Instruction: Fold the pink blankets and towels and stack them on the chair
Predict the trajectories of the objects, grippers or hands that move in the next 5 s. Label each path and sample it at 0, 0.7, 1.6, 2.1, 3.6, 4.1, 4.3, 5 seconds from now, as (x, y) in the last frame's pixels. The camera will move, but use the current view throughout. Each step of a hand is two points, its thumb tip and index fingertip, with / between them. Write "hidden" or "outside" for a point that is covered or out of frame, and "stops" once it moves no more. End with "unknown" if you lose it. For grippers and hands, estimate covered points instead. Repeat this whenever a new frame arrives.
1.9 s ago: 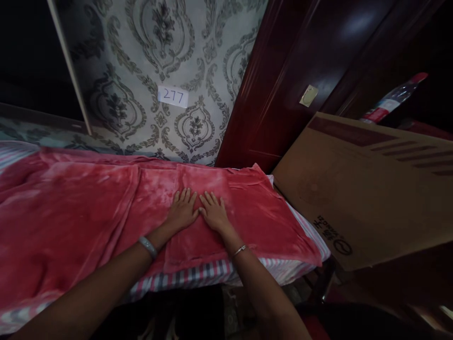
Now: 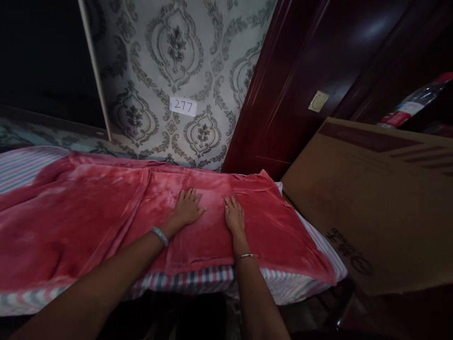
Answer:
left hand: (206, 207)/(201, 194) (196, 207)/(193, 194) (215, 189)/(211, 179) (192, 180)/(187, 173) (218, 246)/(218, 228) (199, 246)/(199, 226) (211, 227)/(211, 211) (220, 215)/(221, 203)
right hand: (227, 207)/(225, 198) (220, 191)/(223, 182) (218, 194)/(219, 187) (218, 194)/(219, 187) (236, 231)/(233, 220) (238, 230)/(234, 219) (242, 216)/(237, 205) (228, 213)/(223, 202)

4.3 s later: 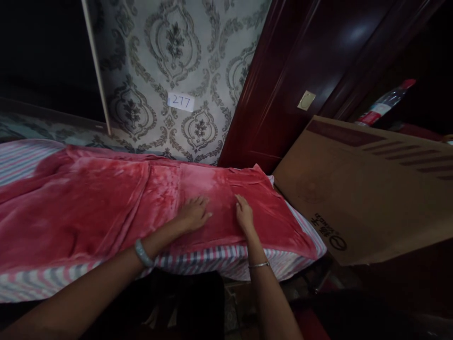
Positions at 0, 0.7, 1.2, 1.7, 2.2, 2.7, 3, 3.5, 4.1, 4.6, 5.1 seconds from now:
left hand: (210, 214)/(209, 201) (217, 205)/(218, 194) (196, 204)/(194, 191) (191, 197)/(188, 186) (186, 204)/(185, 187) (215, 210)/(219, 200) (237, 228)/(239, 217) (222, 247)/(225, 227) (190, 258)/(200, 245) (187, 238)/(191, 238) (178, 255)/(185, 251)
right hand: (237, 205)/(232, 195) (224, 203)/(220, 193) (223, 202)/(219, 193) (239, 214)/(237, 204) (244, 222)/(240, 214) (252, 213)/(247, 205) (241, 216)/(235, 209) (237, 219)/(233, 213) (238, 219)/(233, 214) stops

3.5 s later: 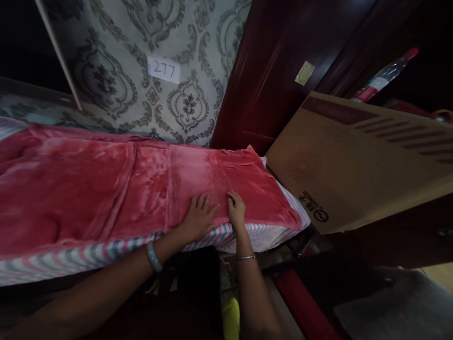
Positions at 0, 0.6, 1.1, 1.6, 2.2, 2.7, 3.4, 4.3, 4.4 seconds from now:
pink fleece blanket: (144, 185) (144, 185) (144, 185) (144, 185) (143, 195) (147, 194) (153, 194) stops
left hand: (215, 225)/(218, 207) (184, 237)/(194, 225) (179, 219)/(184, 219) (172, 235)/(179, 231) (116, 215)/(117, 201) (106, 206)/(122, 196) (101, 194)/(102, 180) (110, 201)/(124, 189) (115, 206)/(128, 195)
right hand: (230, 199)/(225, 194) (230, 200)/(225, 195) (231, 199)/(226, 195) (229, 202)/(226, 198) (228, 203)/(225, 199) (228, 202)/(225, 198) (228, 203)/(226, 199) (225, 193)/(224, 189) (211, 189)/(209, 184)

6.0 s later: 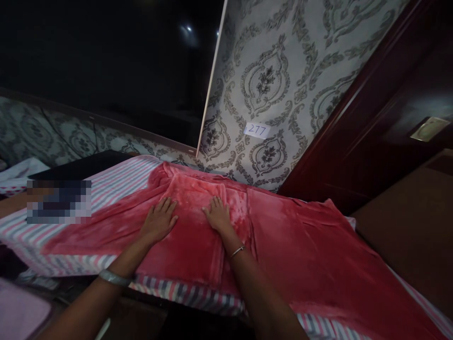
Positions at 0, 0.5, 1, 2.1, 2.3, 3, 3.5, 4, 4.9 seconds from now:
left hand: (175, 216)/(175, 203) (174, 216)/(174, 203) (183, 187)/(185, 183) (188, 192)/(187, 185) (188, 192)/(188, 185) (189, 192)/(188, 185) (190, 191)/(188, 185) (175, 212)/(177, 201) (177, 228)/(175, 212)
right hand: (203, 208)/(209, 199) (205, 209)/(211, 200) (205, 209)/(211, 200) (223, 190)/(223, 184) (203, 187)/(204, 178) (215, 195)/(224, 188) (222, 200)/(226, 194) (184, 211)/(190, 199) (207, 228)/(209, 215)

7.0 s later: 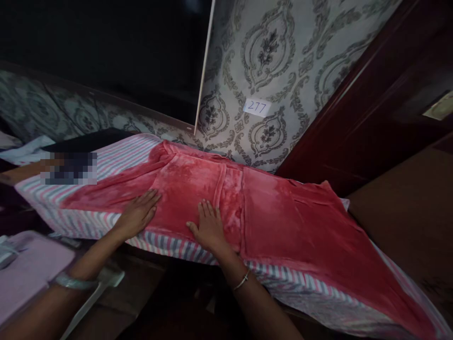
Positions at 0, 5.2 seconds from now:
pink fleece blanket: (229, 203) (246, 209)
left hand: (155, 208)/(161, 196) (206, 193)/(213, 186)
right hand: (186, 221)/(198, 204) (291, 233)/(288, 224)

